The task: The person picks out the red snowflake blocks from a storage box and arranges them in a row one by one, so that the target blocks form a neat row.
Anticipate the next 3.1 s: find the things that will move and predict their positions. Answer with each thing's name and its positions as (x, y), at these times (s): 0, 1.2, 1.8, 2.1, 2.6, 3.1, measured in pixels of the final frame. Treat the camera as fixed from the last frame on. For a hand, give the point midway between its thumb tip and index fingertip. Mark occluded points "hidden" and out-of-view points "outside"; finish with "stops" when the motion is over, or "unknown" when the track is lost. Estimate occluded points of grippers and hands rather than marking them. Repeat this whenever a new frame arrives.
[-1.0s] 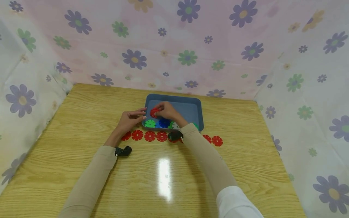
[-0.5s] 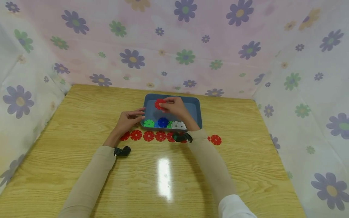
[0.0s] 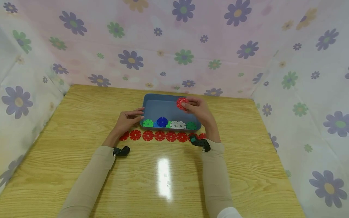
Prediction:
red snowflake block: (182, 104) (225, 134) (226, 138) (227, 139) (226, 139) hidden
right hand: (187, 103) (233, 133) (235, 137) stops

